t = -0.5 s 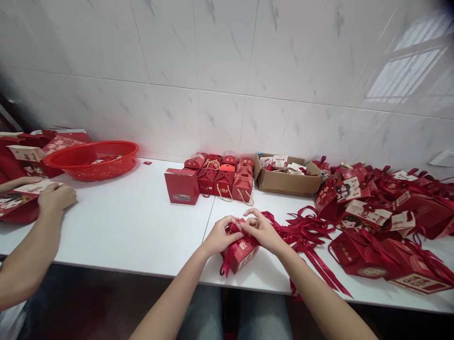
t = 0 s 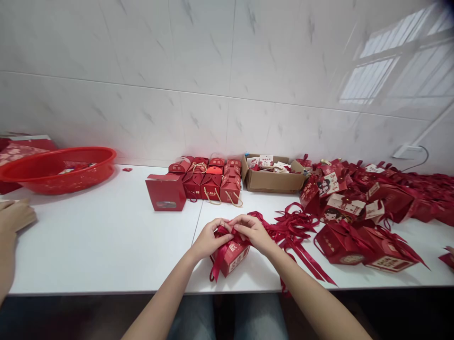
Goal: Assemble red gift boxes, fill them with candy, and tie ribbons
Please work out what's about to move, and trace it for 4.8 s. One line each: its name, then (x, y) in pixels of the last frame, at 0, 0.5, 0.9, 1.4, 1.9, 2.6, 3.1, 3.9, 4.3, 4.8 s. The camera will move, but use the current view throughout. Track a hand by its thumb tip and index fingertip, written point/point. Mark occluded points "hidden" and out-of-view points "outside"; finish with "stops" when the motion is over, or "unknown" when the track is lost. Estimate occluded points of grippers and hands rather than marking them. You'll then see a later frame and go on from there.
left hand: (233, 234)/(231, 231) (233, 234)/(229, 233) (233, 234)/(227, 233) (235, 235)/(230, 235) (236, 237)/(236, 230) (238, 239)/(227, 239) (239, 242)/(231, 242) (238, 241)/(224, 242) (240, 241)/(231, 242) (239, 243)/(230, 242)
right hand: (233, 226)/(230, 227) (234, 226)/(230, 226) (232, 228)/(228, 231) (234, 226)/(237, 218) (239, 224)/(245, 223) (238, 229)/(238, 227) (238, 230)/(236, 227) (236, 236)/(242, 230) (242, 232)/(249, 226) (242, 231)/(250, 229)

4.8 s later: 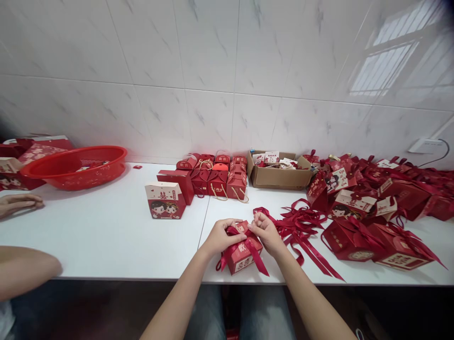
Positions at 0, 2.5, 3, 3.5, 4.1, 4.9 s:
red gift box with ribbon bow: (241, 248) (433, 242) hidden hidden hidden hidden
red and cream cartoon couple gift box: (165, 201) (165, 201) (164, 201) (211, 193) (239, 182) (254, 168)
left hand: (246, 236)/(236, 235) (202, 237)/(195, 224) (178, 203)/(141, 197) (214, 218)/(206, 173) (231, 209)/(247, 173) (246, 200)/(241, 187)

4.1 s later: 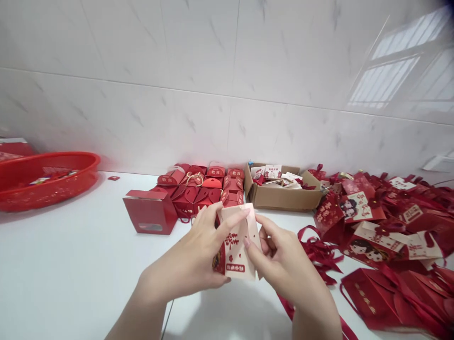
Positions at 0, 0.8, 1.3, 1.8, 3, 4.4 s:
red and cream cartoon couple gift box: (234, 244) (256, 224) (257, 236) (252, 216) (259, 213) (241, 245)
red wrapped candy bar: hidden hidden hidden (262, 237) (250, 245) (223, 221)
left hand: (221, 270)/(246, 215) (245, 262)/(237, 239) (234, 254)/(214, 258) (241, 253)/(227, 250) (261, 287)/(238, 244) (217, 231)/(211, 222)
right hand: (250, 242)/(243, 227) (274, 227)/(261, 220) (293, 253)/(282, 235) (285, 238)/(273, 215) (284, 232)/(276, 238) (243, 219)/(240, 229)

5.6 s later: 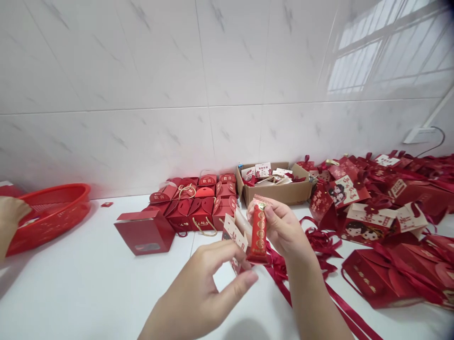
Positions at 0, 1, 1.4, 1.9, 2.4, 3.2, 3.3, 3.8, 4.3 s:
red wrapped candy bar: (259, 231) (256, 227) (256, 226) (259, 232) (255, 218) (264, 213) (258, 210) (249, 203) (266, 203)
left hand: (257, 277)/(251, 275) (255, 257)/(251, 260) (246, 256)/(246, 267) (249, 253)/(251, 273) (247, 239)/(246, 257) (231, 212)/(234, 216) (234, 216)/(234, 216) (233, 224)/(236, 223) (224, 229)/(230, 228)
right hand: (262, 205)/(251, 207) (263, 205)/(252, 201) (263, 203)/(253, 206) (264, 203)/(256, 206) (261, 204)/(252, 199) (251, 214)/(252, 210) (254, 209)/(250, 206) (248, 206)/(253, 196) (270, 204)/(272, 175)

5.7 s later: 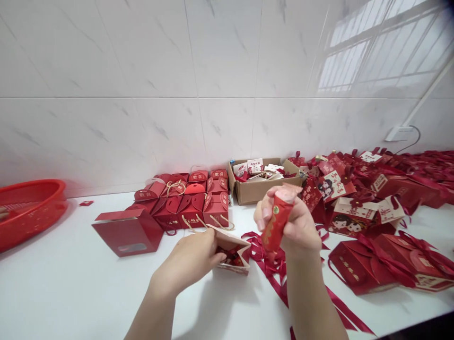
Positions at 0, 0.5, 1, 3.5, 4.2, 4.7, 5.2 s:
red wrapped candy bar: (277, 221) (282, 226) (277, 227) (269, 217) (283, 230) (284, 236) (287, 241)
left hand: (221, 253)/(231, 252) (221, 252)/(227, 252) (221, 252)/(223, 249) unknown
right hand: (285, 230)/(271, 196) (280, 231)/(280, 207) (264, 225)/(275, 205) (266, 219)/(283, 200) (276, 235)/(294, 208) (279, 239)/(297, 211) (281, 247)/(299, 212)

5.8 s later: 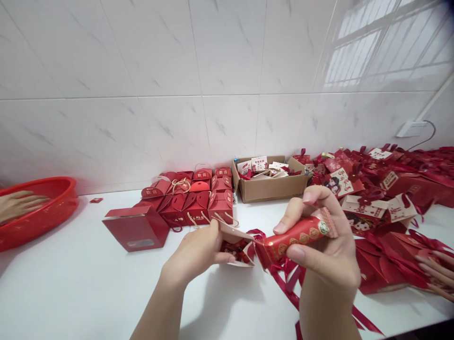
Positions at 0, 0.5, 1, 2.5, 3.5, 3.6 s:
red and cream cartoon couple gift box: (236, 246) (236, 246) (235, 239) (233, 237) (234, 231) (233, 233)
red wrapped candy bar: (295, 238) (295, 235) (294, 225) (235, 239) hidden hidden
left hand: (231, 256)/(233, 233) (233, 252)/(236, 239) (226, 232)/(228, 235) (229, 238)/(222, 239) (224, 217)/(222, 218) (225, 213)/(224, 214)
right hand: (292, 249)/(309, 206) (293, 242)/(309, 206) (287, 227)/(304, 201) (256, 235)/(241, 238) (242, 214)/(238, 215) (241, 216)/(237, 218)

